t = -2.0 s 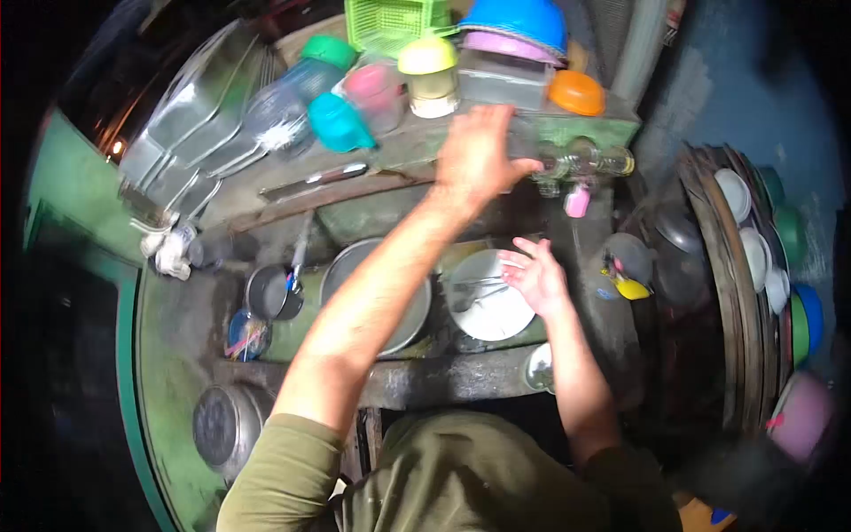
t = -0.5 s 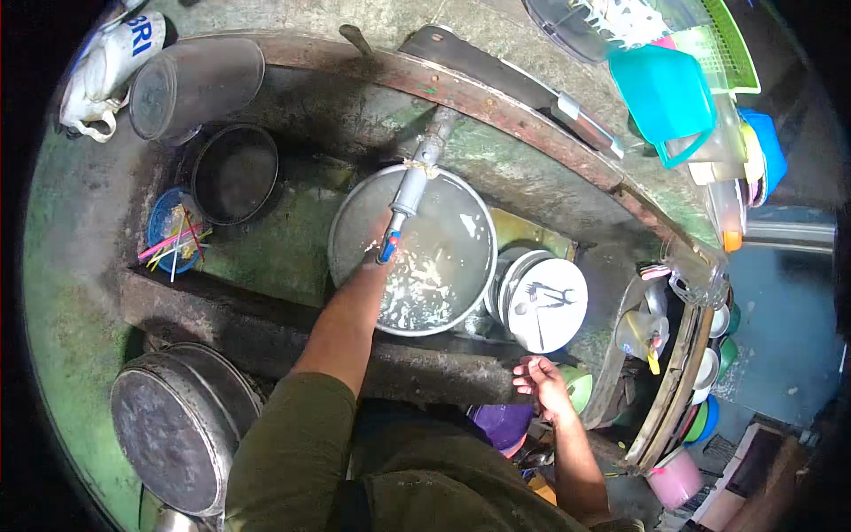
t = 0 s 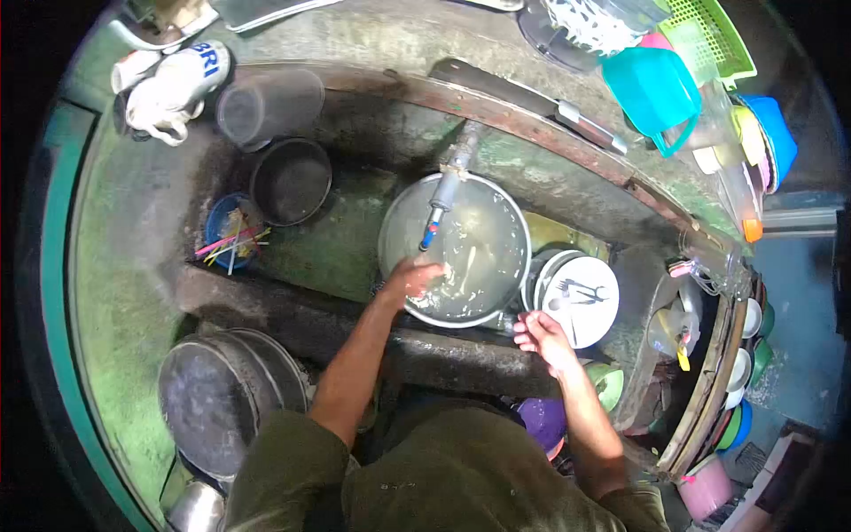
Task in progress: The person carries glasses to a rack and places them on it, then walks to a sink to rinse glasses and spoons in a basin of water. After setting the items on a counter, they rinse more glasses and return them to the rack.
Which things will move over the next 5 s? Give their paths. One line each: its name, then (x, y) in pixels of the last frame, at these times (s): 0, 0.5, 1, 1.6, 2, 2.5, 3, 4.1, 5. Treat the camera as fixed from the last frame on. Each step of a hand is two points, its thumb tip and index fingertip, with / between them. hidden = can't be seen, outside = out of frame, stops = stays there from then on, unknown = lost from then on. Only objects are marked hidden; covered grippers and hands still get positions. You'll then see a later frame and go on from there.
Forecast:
translucent plastic pitcher: (270, 106) (270, 106) (270, 106) (270, 106) (270, 106) (270, 106) (203, 74) (699, 247) (699, 247)
clear drinking glass: (425, 273) (422, 290) (421, 266) (412, 275) (593, 285) (699, 246) (687, 235) hidden hidden
left hand: (441, 264)/(438, 266) (426, 308)/(425, 272) (427, 253)/(436, 240) (404, 274)/(394, 251) (505, 359)/(515, 338) (375, 268)/(364, 248) (249, 78)/(140, 45) (571, 331)/(573, 302) (445, 291)/(440, 273)
right hand: (529, 314)/(521, 318) (424, 269)/(430, 260) (412, 265)/(414, 262) (414, 273)/(430, 271) (606, 292)/(593, 281) (713, 250)/(708, 241) (675, 261)/(652, 245) (618, 354)/(602, 351) (469, 263)/(479, 257)

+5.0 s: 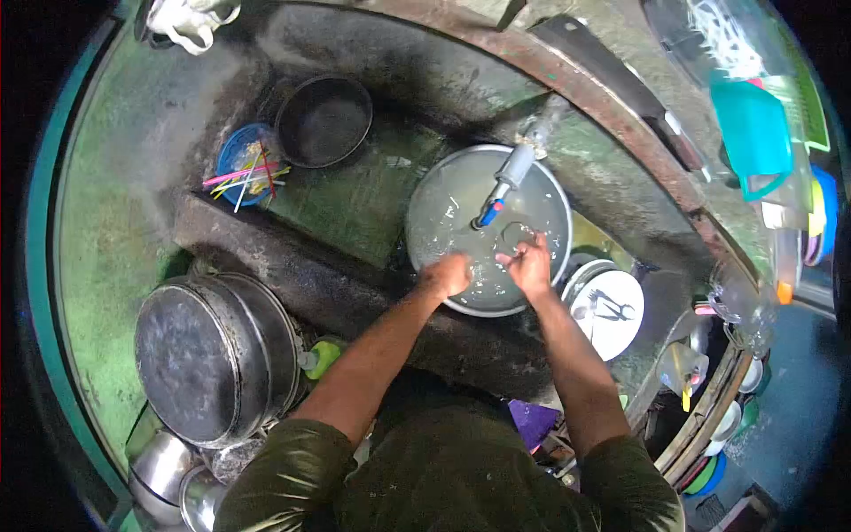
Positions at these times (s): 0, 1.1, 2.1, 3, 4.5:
glass mug with handle: (516, 242) (467, 231) (530, 302) (734, 267) hidden
left hand: (473, 274)/(470, 253) (497, 215)/(485, 197) (527, 338)/(531, 300) (519, 319)/(530, 288) (485, 257)/(490, 243)
right hand: (505, 249)/(517, 245) (462, 215)/(449, 208) (579, 286)/(553, 269) (750, 293)/(742, 278) (525, 271)/(537, 256)

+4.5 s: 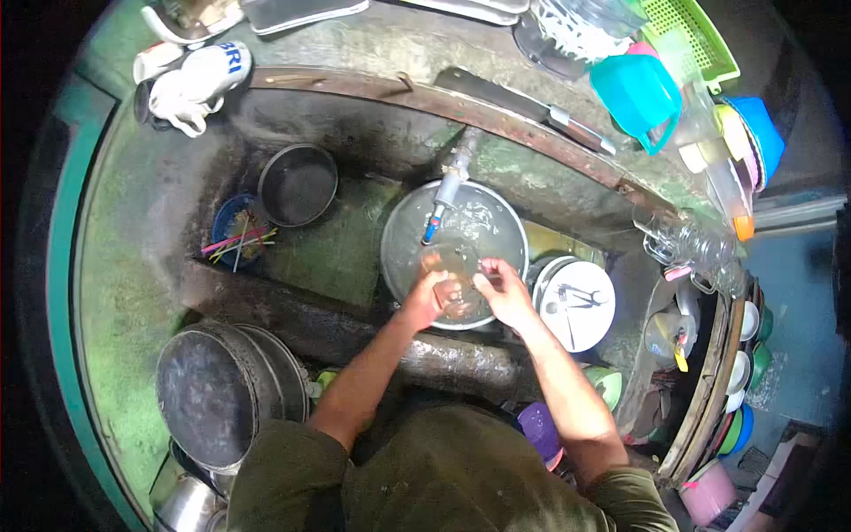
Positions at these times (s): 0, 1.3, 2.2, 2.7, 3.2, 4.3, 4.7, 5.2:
large glass mug with handle: (455, 273) (412, 249) (678, 274) (650, 209) stops
tall clear drinking glass: hidden hidden hidden hidden hidden (425, 254) (428, 260) (474, 300)
left hand: (443, 269)/(448, 260) (385, 242)/(405, 240) (462, 324)/(459, 306) (454, 284)/(449, 268) (470, 297)/(463, 266) (432, 267)/(414, 227) (445, 266)/(438, 239) (430, 227)/(473, 245)
right hand: (478, 273)/(488, 261) (406, 270)/(409, 266) (683, 259)/(672, 246) (641, 222)/(620, 198) (553, 301)/(531, 304) (433, 270)/(432, 242) (485, 316)/(494, 289) (541, 352)/(545, 335)

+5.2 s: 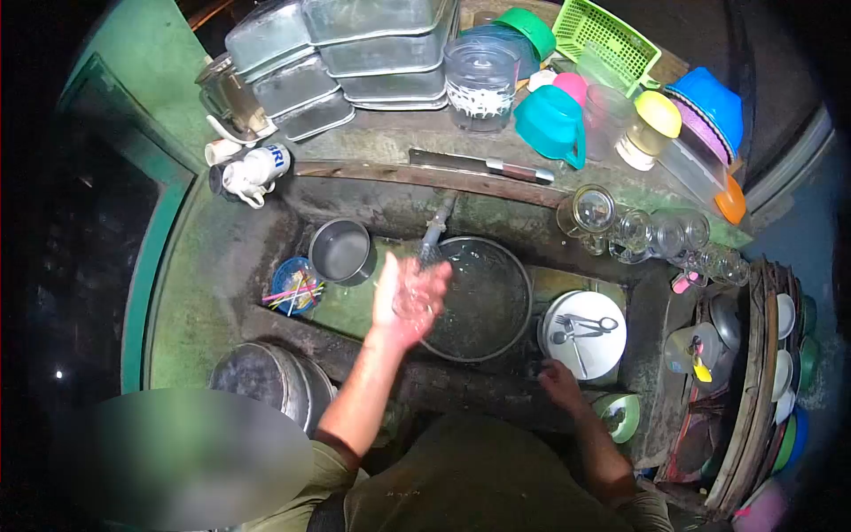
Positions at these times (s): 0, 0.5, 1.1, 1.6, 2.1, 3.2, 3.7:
tall clear drinking glass: (415, 295) (375, 174) stops
bunch of metal spoons: hidden hidden hidden (467, 338) (456, 306) (478, 306) (460, 311)
left hand: (387, 252)/(414, 260) (357, 174)/(389, 169) (415, 349)/(413, 342) (416, 346)/(416, 342) (450, 301)/(458, 300) (440, 306)/(443, 306) (460, 331)/(462, 328)
right hand: (539, 375)/(545, 359) (510, 367)/(515, 357) (472, 288)/(480, 282) (461, 337)/(456, 324) (449, 308)/(442, 300) (481, 297)/(477, 298) (459, 308)/(456, 309)

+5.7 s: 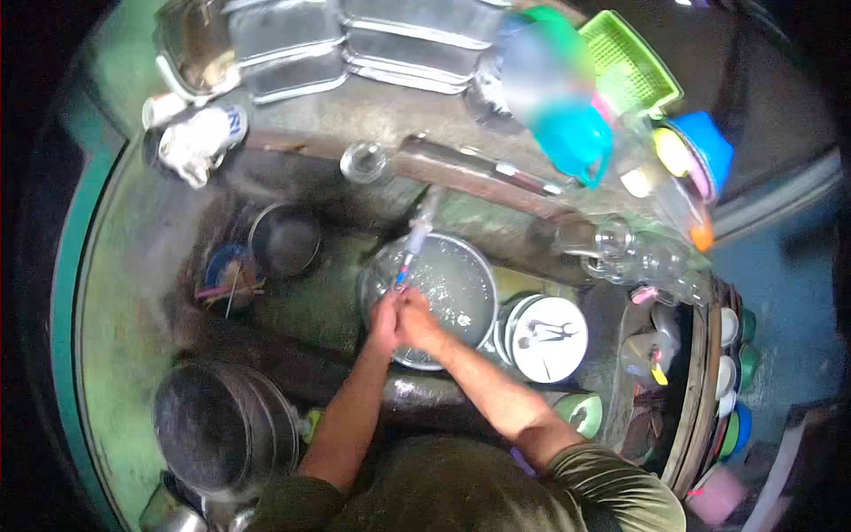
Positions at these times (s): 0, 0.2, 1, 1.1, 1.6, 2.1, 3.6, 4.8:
bunch of metal spoons: (400, 313) (401, 315) (407, 315) (425, 304) (545, 354) (687, 344) hidden hidden
metal spoon: (559, 329) (559, 329) (559, 329) (559, 329) (559, 329) hidden (562, 328) (504, 345)
left hand: (395, 285)/(408, 285) (406, 296)/(406, 298) (420, 306)/(411, 300) (443, 310)/(435, 307) (555, 352)/(551, 354) (694, 350)/(692, 349) (559, 337)/(562, 323) (505, 359)/(508, 352)
right hand: (399, 321)/(394, 307) (394, 280)/(395, 265) (478, 355)/(477, 347) (510, 372)/(508, 364) (599, 429)/(595, 420) (641, 446)/(639, 441) (624, 449)/(620, 445) (597, 426)/(594, 419)

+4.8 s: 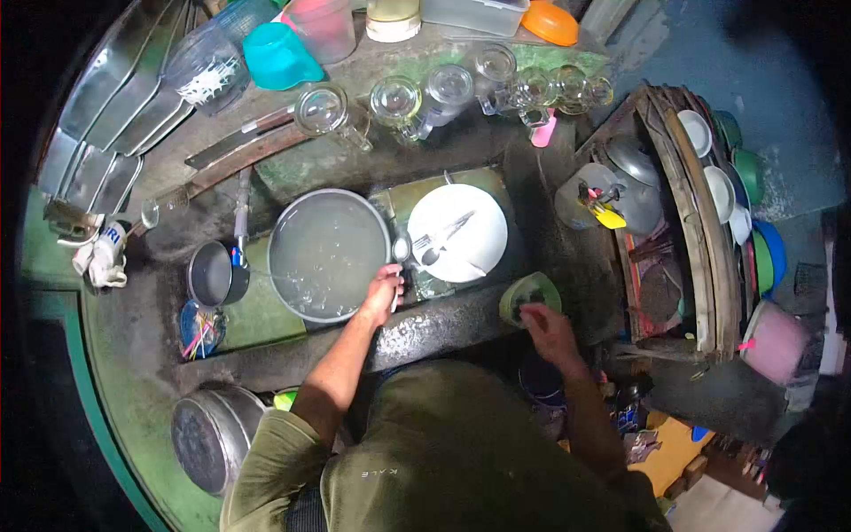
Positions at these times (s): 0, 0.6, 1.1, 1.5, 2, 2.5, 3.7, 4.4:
clear plastic pitcher: (493, 72) (493, 72) (493, 72) (493, 72) (493, 72) (493, 72) (504, 64) (574, 212)
metal spoon: (400, 262) (456, 233) (463, 233) (463, 233) (463, 233) (463, 233) (463, 233) hidden
small glass mug: (535, 90) (535, 90) (535, 90) (535, 90) (535, 90) (535, 90) (537, 75) (586, 173)
small glass mug: (569, 88) (569, 88) (569, 88) (569, 88) (569, 88) (569, 88) (581, 87) (632, 199)
left hand: (399, 276)/(400, 268) (440, 246)/(439, 238) (341, 269)/(340, 264) (364, 271)/(362, 269) (399, 282)/(397, 277) (348, 302)/(343, 296) (498, 80)/(514, 28) (583, 245)/(575, 172)
right hand: (526, 314)/(524, 306) (525, 267)/(519, 260) (567, 254)/(561, 247) (585, 112)/(599, 92) (587, 111)/(596, 76) (569, 125)/(589, 105) (534, 100)/(532, 107) (563, 245)/(561, 226)

